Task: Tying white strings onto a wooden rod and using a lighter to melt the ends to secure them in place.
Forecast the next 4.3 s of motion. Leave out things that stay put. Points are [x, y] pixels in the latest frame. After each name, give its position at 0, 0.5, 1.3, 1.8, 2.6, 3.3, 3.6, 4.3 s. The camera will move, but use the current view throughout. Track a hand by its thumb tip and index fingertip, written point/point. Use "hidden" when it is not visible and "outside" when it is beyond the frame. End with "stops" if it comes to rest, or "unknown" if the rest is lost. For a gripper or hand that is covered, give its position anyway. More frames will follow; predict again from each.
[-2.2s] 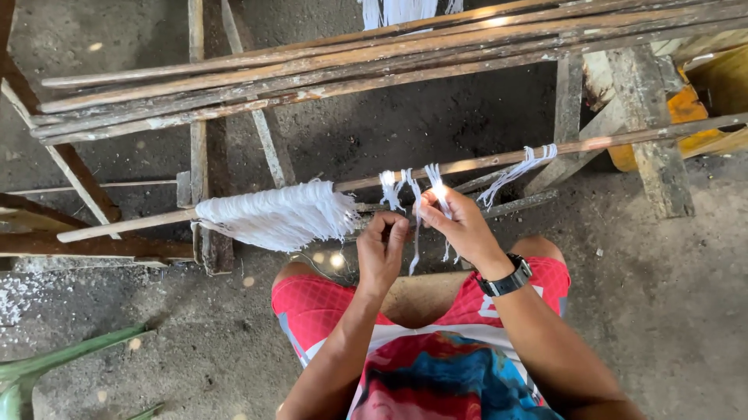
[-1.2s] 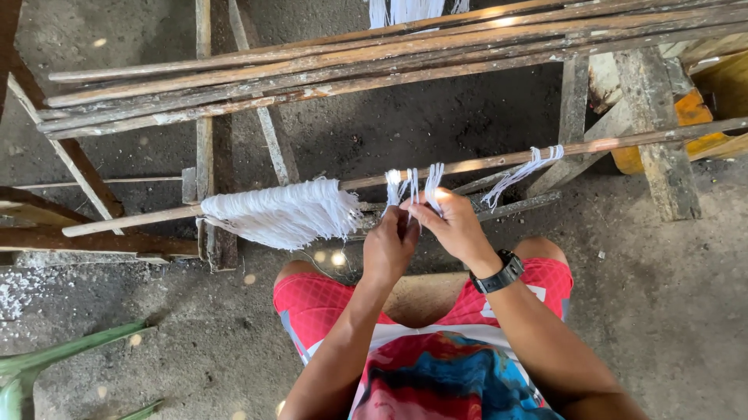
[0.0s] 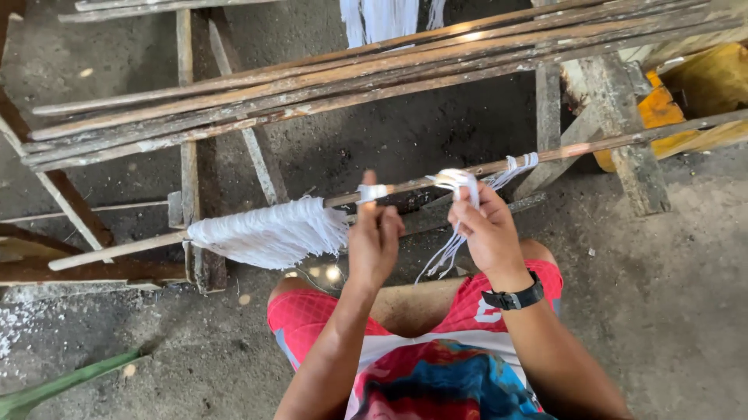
small bunch of white strings: [460, 188] [464, 191] [462, 188] [470, 188] [474, 192] [523, 174] stops
left hand: [394, 212]/[383, 190] [442, 224]/[438, 215] [451, 224]/[447, 225] [451, 227]/[448, 225] [453, 234]/[452, 233] [405, 250]/[407, 241] [361, 228]/[351, 216] [378, 213]/[364, 212]
right hand: [453, 206]/[458, 201] [458, 225]/[447, 217] [454, 230]/[458, 217] [462, 229]/[463, 220] [449, 252]/[451, 242] [533, 179]/[534, 172] [488, 214]/[489, 205] [390, 215]/[387, 216]

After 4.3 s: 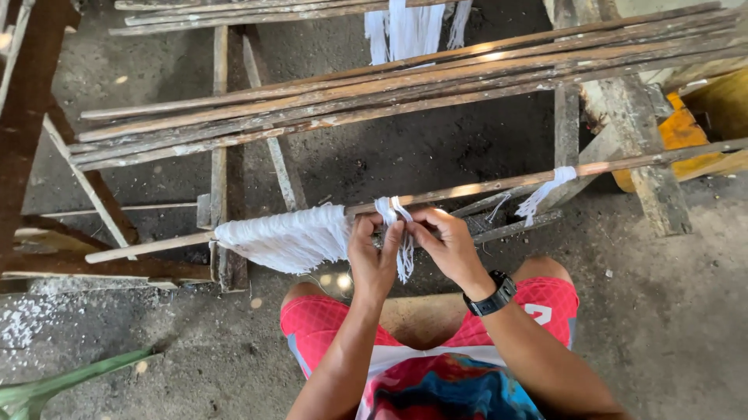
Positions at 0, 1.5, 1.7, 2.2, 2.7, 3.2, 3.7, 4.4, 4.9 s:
thin bunch of white strings: hidden [450, 213] [431, 212] [430, 211] [426, 209] [431, 210] [436, 209] stops
left hand: [397, 224]/[383, 222] [397, 238]/[400, 238] [402, 240]/[402, 241] [402, 247]/[396, 241] [395, 239]/[392, 240] [388, 243]/[388, 240] [382, 234]/[393, 242] [392, 256]/[381, 255] [396, 253]/[392, 245]
right hand: [408, 226]/[405, 227] [437, 238]/[434, 226] [401, 231]/[399, 226] [398, 230]/[399, 220] [397, 231]/[400, 221] [396, 230]/[401, 225] [403, 224]/[402, 227] [402, 222]/[399, 229] [405, 233]/[406, 230]

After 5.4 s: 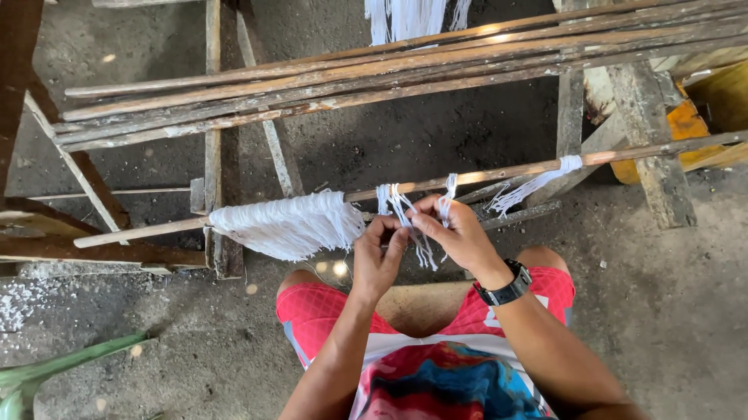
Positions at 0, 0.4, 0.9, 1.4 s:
thin bunch of white strings: [446, 198] [466, 198] [455, 199] [453, 198]
right hand: [415, 217]/[412, 217] [426, 217]/[425, 209] [413, 223]/[412, 219] [418, 217]/[413, 222]

